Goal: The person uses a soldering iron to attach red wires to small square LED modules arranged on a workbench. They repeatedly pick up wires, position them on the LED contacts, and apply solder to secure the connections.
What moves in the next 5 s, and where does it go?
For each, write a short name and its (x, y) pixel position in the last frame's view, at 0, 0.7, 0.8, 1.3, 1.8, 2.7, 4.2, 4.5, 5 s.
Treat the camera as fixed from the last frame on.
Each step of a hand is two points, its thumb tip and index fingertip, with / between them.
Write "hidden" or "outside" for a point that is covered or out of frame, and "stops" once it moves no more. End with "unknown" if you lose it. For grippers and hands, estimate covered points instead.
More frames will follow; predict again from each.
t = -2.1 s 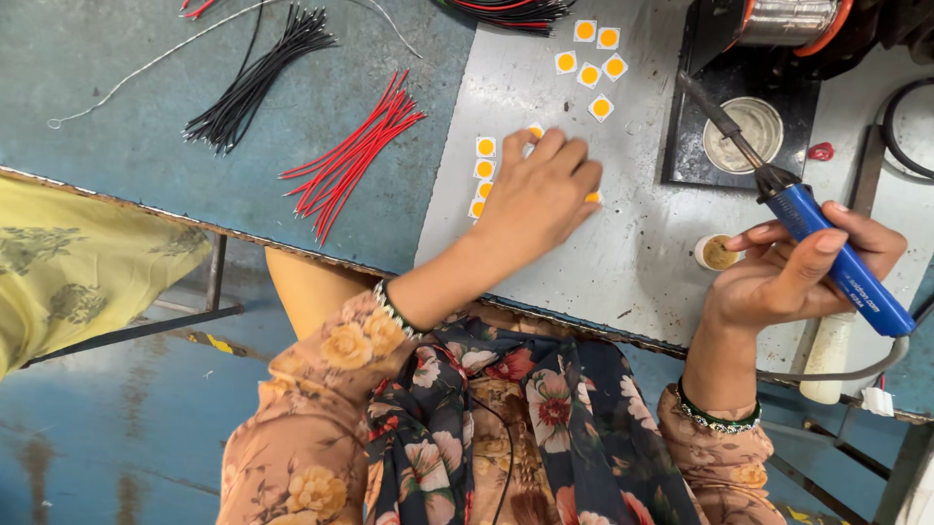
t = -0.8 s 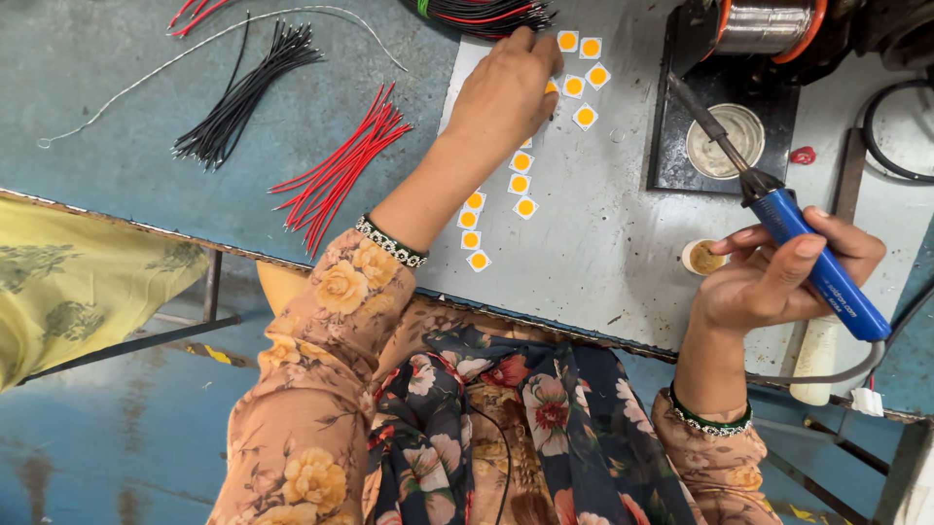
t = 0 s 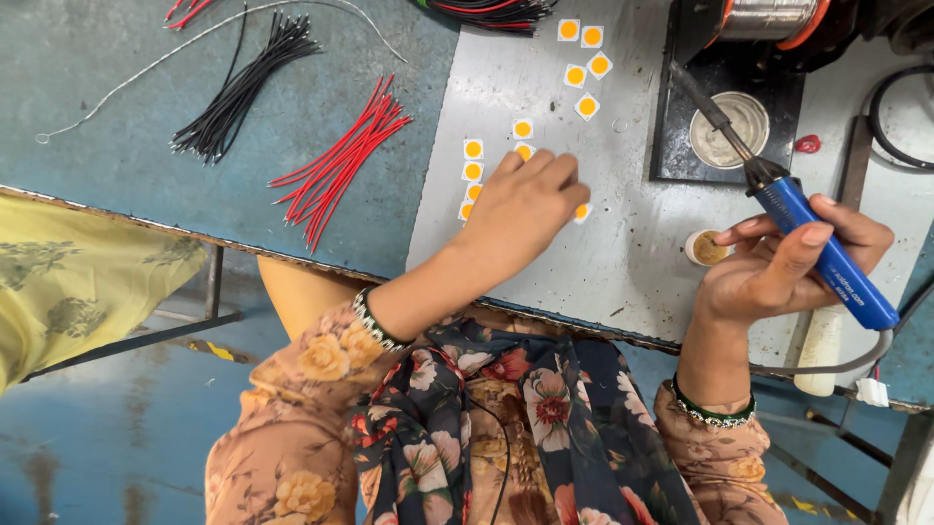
blue soldering iron: (785, 204) (789, 198) (790, 197) (796, 200) (801, 198) (810, 180) (860, 168) (866, 217) (639, 317)
red wire: hidden hidden hidden hidden hidden hidden hidden (355, 243) (390, 257)
square yellow LED module: (581, 211) (569, 229) (572, 231) (533, 222) stops
square yellow LED module: (587, 106) (587, 106) (587, 106) (587, 106) (602, 101) (541, 233) (520, 245) stops
left hand: (568, 210)/(572, 205) (560, 257)/(561, 220) (570, 249)/(570, 223) (542, 234)/(538, 213) (587, 107)/(601, 86) (546, 254)/(527, 224) (370, 123)/(358, 124) (420, 242)/(422, 233) (451, 266)/(453, 256)
right hand: (821, 230)/(822, 208) (829, 229)/(830, 204) (828, 230)/(833, 203) (842, 228)/(833, 210) (842, 232)/(844, 208) (852, 211)/(853, 190) (849, 217)/(868, 188) outside/(912, 223) (664, 348)/(703, 313)

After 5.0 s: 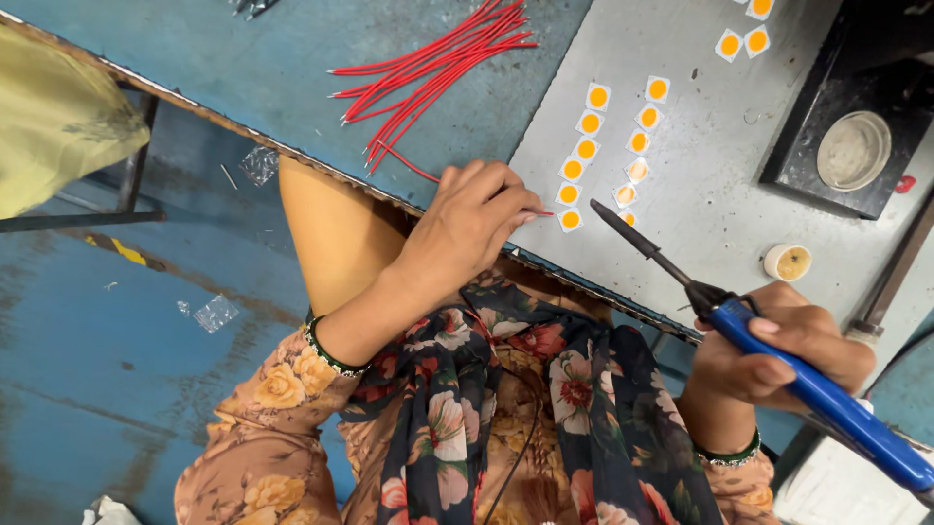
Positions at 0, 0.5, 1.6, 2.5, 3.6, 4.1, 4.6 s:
blue soldering iron: (738, 321) (685, 324) (666, 324) (640, 320) (630, 321) (736, 315) (796, 298)
right hand: (784, 357)/(798, 329) (689, 336)/(707, 322) (660, 340)/(682, 321) (626, 335)/(646, 315) (622, 338)/(638, 320) (775, 350)/(800, 322) (856, 325)/(863, 303)

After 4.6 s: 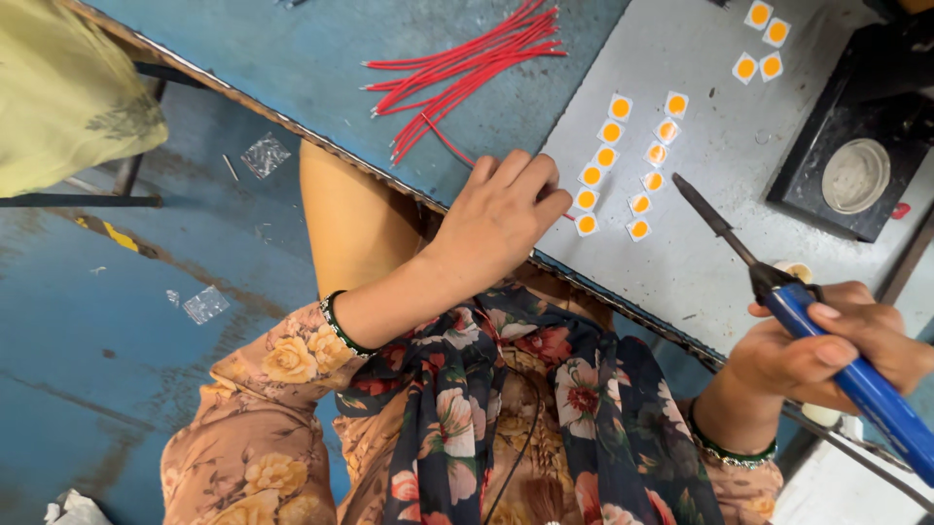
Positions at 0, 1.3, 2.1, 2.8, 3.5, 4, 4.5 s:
blue soldering iron: (794, 309) (718, 306) (714, 295) (700, 284) (697, 282) (691, 283) (689, 284)
left hand: (549, 217)/(561, 201) (550, 217)/(553, 201) (549, 200)/(549, 189) (541, 186)/(548, 182) stops
right hand: (850, 337)/(854, 317) (740, 325)/(749, 303) (739, 320)/(739, 290) (716, 303)/(726, 271) (710, 298)/(725, 271) (700, 301)/(715, 275) (697, 297)/(714, 272)

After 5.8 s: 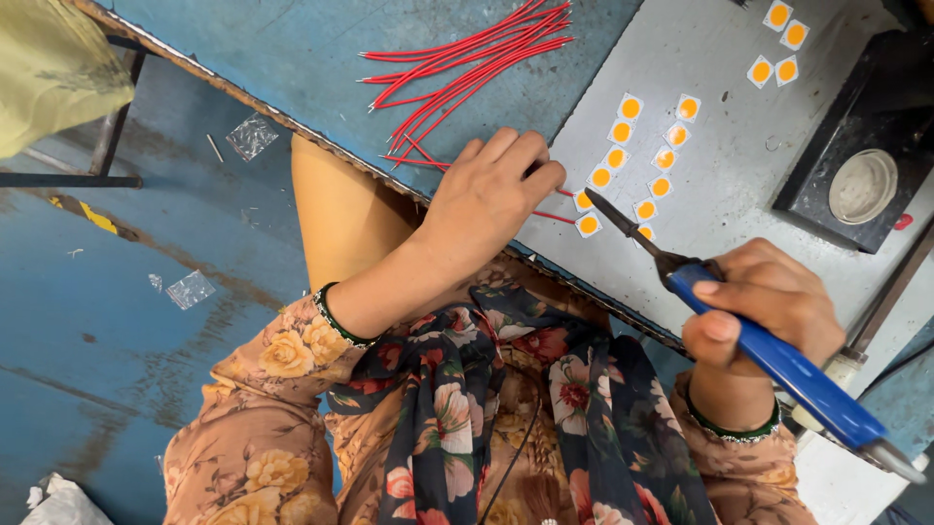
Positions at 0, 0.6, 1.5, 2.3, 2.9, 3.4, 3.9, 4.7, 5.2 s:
blue soldering iron: (698, 287) (678, 286) (673, 284) (768, 285) (815, 275) (833, 267) (785, 269) (748, 262) (704, 256)
red wire: hidden hidden hidden hidden hidden hidden (503, 165) (483, 173) (480, 171)
left hand: (539, 194)/(550, 182) (540, 190)/(551, 178) (546, 201)/(551, 180) (546, 188)/(550, 177) (547, 202)/(549, 179) outside (559, 183)/(559, 169) (546, 188)/(551, 175) (545, 188)/(548, 174)
right hand: (712, 304)/(725, 278) (683, 308)/(703, 282) (673, 298)/(693, 284) (839, 306)/(839, 296) (882, 290)/(872, 282) (915, 285)/(891, 277) (836, 297)/(848, 274) (785, 290)/(799, 264) (714, 270)/(730, 254)

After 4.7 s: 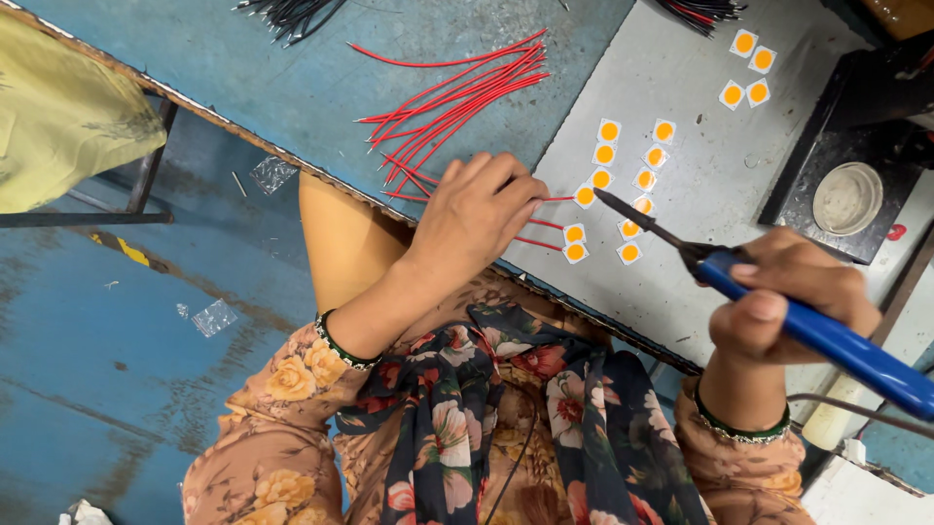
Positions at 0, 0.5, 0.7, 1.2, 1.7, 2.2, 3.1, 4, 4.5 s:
blue soldering iron: (730, 274) (685, 270) (684, 270) (684, 273) (675, 273) (690, 276) (671, 267) (784, 289) (814, 288)
left hand: (535, 208)/(538, 196) (534, 209)/(535, 195) (535, 208)/(536, 195) (536, 208)/(538, 195) (536, 208)/(535, 195) (535, 209)/(534, 194) (537, 209)/(533, 196) (533, 212)/(532, 201) (507, 83)/(496, 62)
right hand: (764, 301)/(781, 275) (693, 283)/(711, 267) (688, 284)/(708, 268) (690, 289)/(711, 270) (675, 286)/(696, 271) (704, 305)/(723, 273) (672, 287)/(690, 268) (833, 310)/(838, 293) (872, 313)/(863, 294)

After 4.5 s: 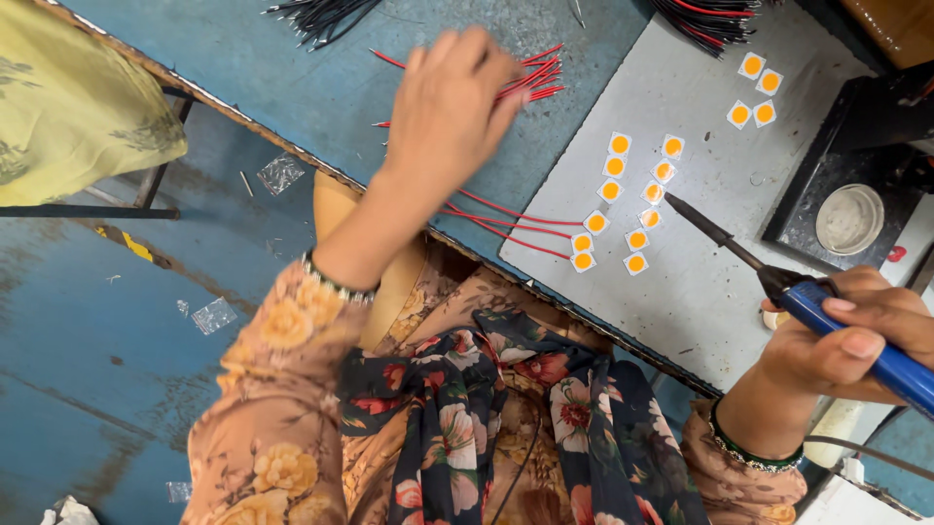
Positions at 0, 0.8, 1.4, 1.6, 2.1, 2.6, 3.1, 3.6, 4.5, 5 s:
blue soldering iron: (811, 305) (778, 277) (733, 270) (715, 264) (700, 259) (687, 261) (676, 259) (686, 261) (691, 261) (681, 257)
red wire: (467, 71) (496, 200) (498, 199) (497, 200) stops
square yellow LED module: (610, 190) (610, 190) (610, 190) (610, 190) (610, 190) (610, 190) (610, 190) (610, 190) (610, 190) (592, 201)
left hand: (522, 100)/(513, 80) (557, 208)/(567, 195) (554, 208)/(567, 194) (551, 209)/(567, 195) (547, 208)/(567, 189) (547, 209)/(564, 190) (554, 207)/(564, 193) (555, 208)/(561, 194) (572, 204)/(564, 195) (571, 202)/(564, 191)
right hand: (867, 329)/(858, 312) (815, 309)/(850, 288) (752, 294)/(761, 260) (735, 284)/(744, 257) (707, 270)/(723, 253) (684, 269)/(702, 257) (672, 263)/(690, 259) (687, 268)/(704, 255) (698, 273)/(720, 259) (680, 264)/(700, 252)

